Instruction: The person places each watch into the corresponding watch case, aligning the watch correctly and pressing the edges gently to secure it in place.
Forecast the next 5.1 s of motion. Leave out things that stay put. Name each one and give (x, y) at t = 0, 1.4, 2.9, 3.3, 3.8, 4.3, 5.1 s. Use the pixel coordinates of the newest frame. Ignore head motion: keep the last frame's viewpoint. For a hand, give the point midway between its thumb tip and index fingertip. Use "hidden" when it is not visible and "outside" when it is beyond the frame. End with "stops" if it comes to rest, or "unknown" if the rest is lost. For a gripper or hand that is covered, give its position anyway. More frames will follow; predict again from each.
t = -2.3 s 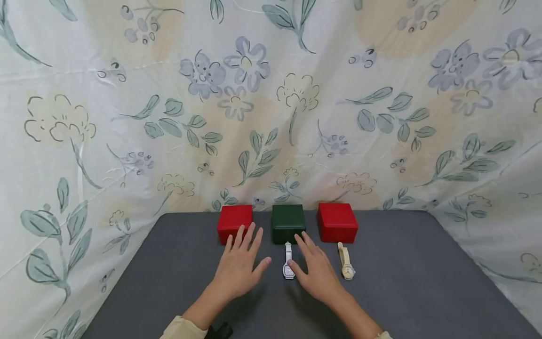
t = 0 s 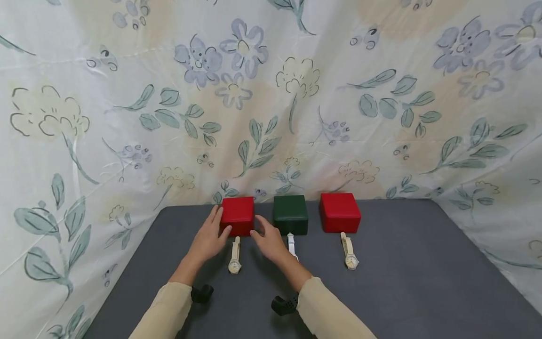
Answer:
white watch pillow: hidden (236, 221) (236, 221) (236, 221) (237, 220) (238, 220) (225, 226)
left hand: (227, 219) (226, 219) (225, 208) (227, 219) (239, 220) (240, 220) (228, 224)

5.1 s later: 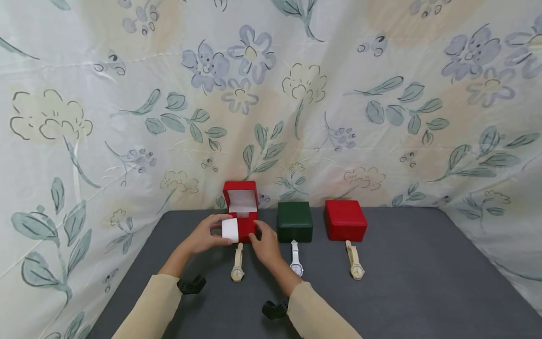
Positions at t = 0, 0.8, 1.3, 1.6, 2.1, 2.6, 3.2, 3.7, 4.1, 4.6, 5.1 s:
cream wristwatch: (237, 271) (237, 271) (238, 270) (240, 266) (241, 264) (244, 257) (244, 247) (244, 244) (246, 247) (243, 238) (239, 230)
white watch pillow: (229, 231) (217, 257) (217, 263) (219, 266) (227, 267) (229, 264) (230, 251) (232, 254) (237, 257) (237, 242) (233, 233)
left hand: (232, 229) (220, 255) (220, 262) (223, 265) (234, 265) (236, 263) (235, 249) (238, 253) (243, 253) (239, 239) (237, 230)
right hand: (253, 228) (235, 263) (236, 265) (237, 264) (236, 263) (240, 256) (244, 255) (246, 259) (250, 261) (251, 251) (246, 255)

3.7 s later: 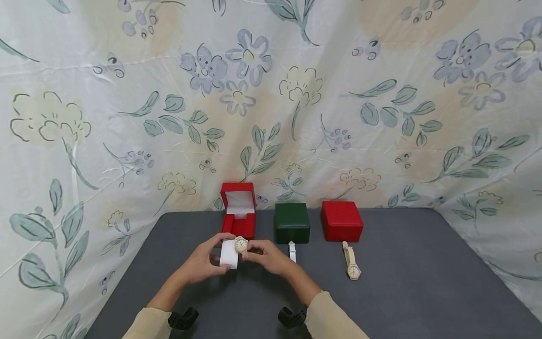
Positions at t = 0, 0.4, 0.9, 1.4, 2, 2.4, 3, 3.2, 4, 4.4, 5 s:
cream wristwatch: (241, 245) (243, 247) (241, 238) (237, 231) (248, 239) (248, 241) (247, 242) (241, 233) (236, 222) stops
white watch pillow: (229, 253) (234, 256) (234, 240) (231, 232) (243, 239) (245, 240) (246, 240) (241, 233) (234, 221) stops
left hand: (235, 253) (240, 253) (236, 240) (234, 231) (243, 239) (244, 242) (245, 240) (240, 234) (234, 222) stops
right hand: (244, 260) (247, 261) (248, 251) (243, 255) (250, 238) (248, 240) (248, 238) (248, 234) (243, 228) stops

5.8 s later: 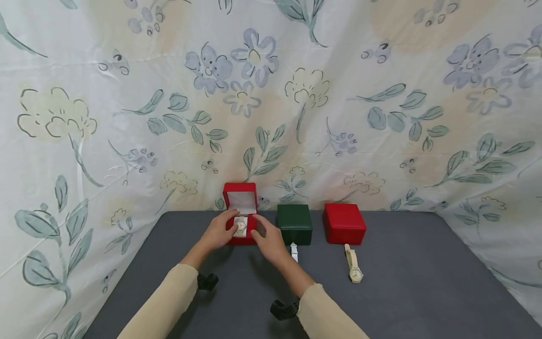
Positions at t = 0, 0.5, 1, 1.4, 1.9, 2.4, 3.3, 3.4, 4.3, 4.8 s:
red watch box: (240, 215) (240, 215) (240, 215) (240, 215) (241, 216) (241, 220) (240, 227) stops
left hand: (240, 220) (256, 219) (270, 223) (259, 208) (241, 191) (237, 192) (236, 209) (235, 213) (235, 232) (250, 221)
right hand: (253, 223) (281, 218) (298, 220) (287, 216) (265, 205) (258, 202) (252, 206) (252, 209) (247, 229) (262, 217)

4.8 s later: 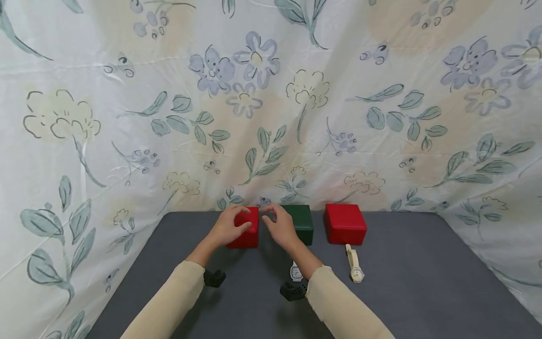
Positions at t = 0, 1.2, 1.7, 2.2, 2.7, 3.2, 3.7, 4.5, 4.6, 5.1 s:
green watch box: (296, 225) (295, 223) (296, 223) (296, 221) (296, 213) stops
left hand: (251, 219) (288, 221) (289, 226) (286, 217) (286, 198) (291, 221) (299, 227) (301, 228) (301, 228) (301, 220)
right hand: (264, 215) (308, 219) (303, 225) (307, 227) stops

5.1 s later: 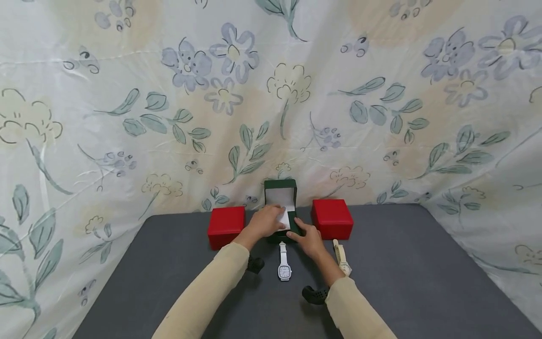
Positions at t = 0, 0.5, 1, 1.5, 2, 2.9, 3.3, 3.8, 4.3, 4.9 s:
white wristwatch: (285, 269) (285, 269) (285, 269) (285, 269) (285, 269) (285, 267) (285, 264) (283, 264) (277, 250) (273, 236)
white watch pillow: (284, 220) (276, 220) (273, 227) (271, 236) (267, 244) (264, 257) (267, 263) (271, 266) (268, 254) (268, 243)
left hand: (288, 218) (281, 217) (276, 225) (274, 234) (270, 242) (268, 254) (272, 260) (278, 263) (272, 251) (269, 240)
right hand: (293, 226) (293, 225) (293, 225) (293, 230) (287, 245) (283, 262) (282, 262) (280, 262) (281, 256) (280, 255)

